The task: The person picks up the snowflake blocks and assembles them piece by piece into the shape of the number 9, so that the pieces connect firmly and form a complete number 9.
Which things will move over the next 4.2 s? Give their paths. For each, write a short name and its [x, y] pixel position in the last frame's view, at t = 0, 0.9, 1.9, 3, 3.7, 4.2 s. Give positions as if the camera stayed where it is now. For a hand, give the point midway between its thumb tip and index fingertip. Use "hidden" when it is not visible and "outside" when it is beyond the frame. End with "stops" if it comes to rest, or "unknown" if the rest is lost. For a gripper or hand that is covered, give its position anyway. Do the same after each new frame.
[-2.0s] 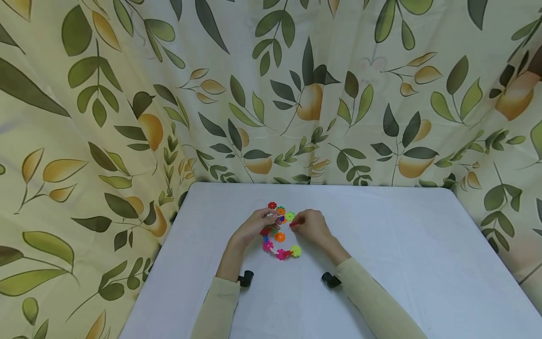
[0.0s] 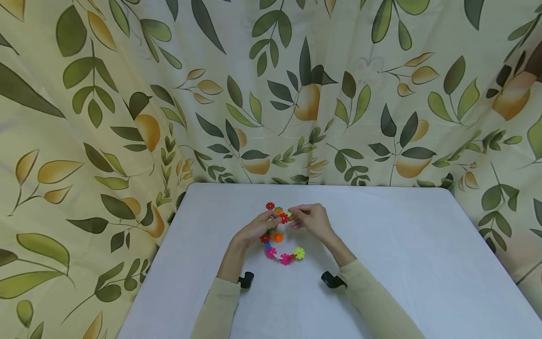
red snowflake block: [285, 218] [278, 217] [276, 218] [271, 220] hidden hidden
lime yellow snowflake block: [290, 216] [288, 217] [285, 216] [279, 217] hidden hidden
left hand: [291, 220] [287, 218] [284, 216] [280, 216] [284, 219] [285, 218]

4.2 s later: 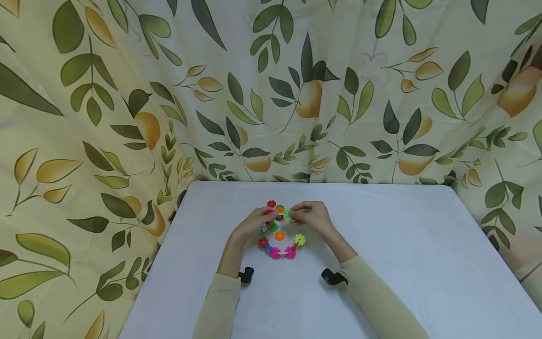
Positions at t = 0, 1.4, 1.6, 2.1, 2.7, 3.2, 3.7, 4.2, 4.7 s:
green snowflake block: [287, 215] [283, 215] [279, 213] stops
right hand: [300, 211] [299, 211] [295, 216] [288, 216] [288, 213] [292, 207] [295, 212] stops

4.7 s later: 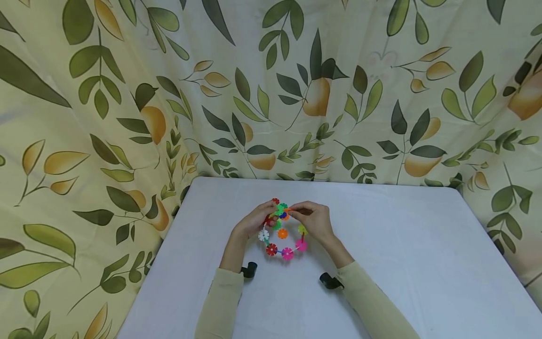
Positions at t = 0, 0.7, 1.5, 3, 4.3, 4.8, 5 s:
red snowflake block: [270, 220] [270, 221] [263, 224] [264, 228] [258, 232] stops
green snowflake block: [279, 210] [278, 211] [273, 217] hidden [265, 221] stops

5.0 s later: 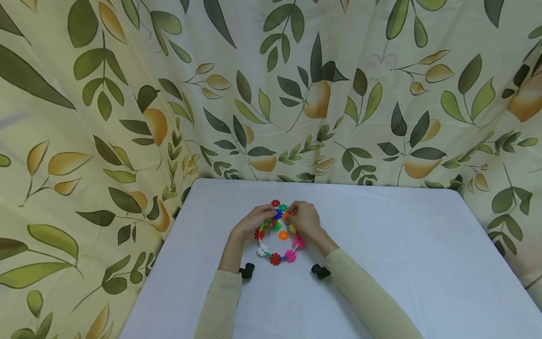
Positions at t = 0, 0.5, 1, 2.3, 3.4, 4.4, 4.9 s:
multicolored snowflake block chain: [268, 255] [272, 254] [275, 255] [280, 256] [275, 252] [275, 253] [281, 256]
red snowflake block: [259, 234] [260, 235] [264, 236] [268, 238] [260, 239] [261, 240] [268, 244]
orange snowflake block: [283, 235] [283, 235] [283, 235] [283, 235] [282, 234] [289, 214] [285, 215]
right hand: [298, 215] [295, 211] [297, 213] [299, 215] [290, 234] [299, 213] [299, 212]

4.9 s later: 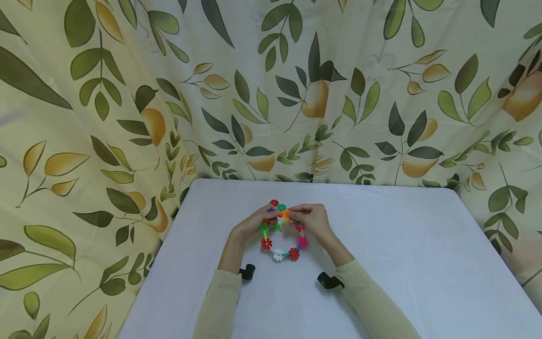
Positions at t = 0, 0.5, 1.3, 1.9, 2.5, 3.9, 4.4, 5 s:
multicolored snowflake block chain: [279, 255] [278, 258] [276, 253] [273, 259] [265, 261] [275, 258] [279, 259] [282, 259]
red snowflake block: [267, 244] [265, 245] [263, 240] [260, 247] [252, 248] [261, 247] [264, 248] [268, 248]
lime yellow snowflake block: [265, 235] [265, 237] [262, 233] [258, 238] [252, 240] [258, 239] [262, 240] [265, 241]
green snowflake block: [264, 228] [265, 231] [262, 226] [258, 230] [253, 233] [258, 231] [262, 233] [265, 233]
dark blue snowflake block: [272, 210] [273, 212] [269, 217] [266, 220] [259, 214] [263, 219] [267, 220] [271, 221]
orange snowflake block: [284, 215] [288, 215] [282, 210] [278, 214] [272, 211] [275, 210] [278, 210] [283, 211]
right hand: [298, 212] [300, 209] [298, 206] [297, 212] [288, 221] [296, 211] [298, 211] [300, 212]

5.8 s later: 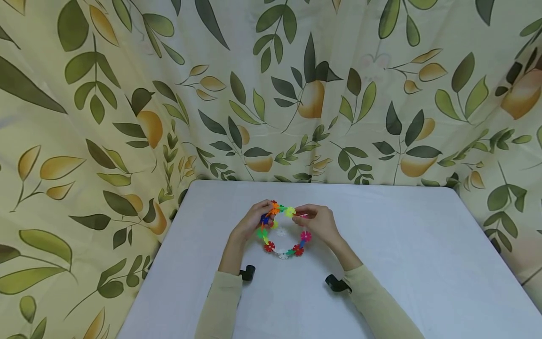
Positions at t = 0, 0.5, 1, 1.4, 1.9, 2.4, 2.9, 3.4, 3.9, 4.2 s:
multicolored snowflake block chain: [283, 255] [285, 255] [289, 255] [291, 255] [294, 255] [284, 251] [272, 251] [270, 255] stops
red snowflake block: [269, 247] [272, 247] [274, 246] [277, 248] [282, 249] [271, 243] [259, 242] stops
lime yellow snowflake block: [265, 240] [267, 241] [269, 241] [272, 243] [276, 244] [267, 237] [255, 234] stops
left hand: [282, 208] [282, 208] [284, 209] [287, 210] [294, 213] [283, 207] [276, 205] [279, 209] stops
right hand: [303, 215] [305, 212] [306, 211] [306, 209] [307, 208] [303, 210] [302, 207] [292, 207] stops

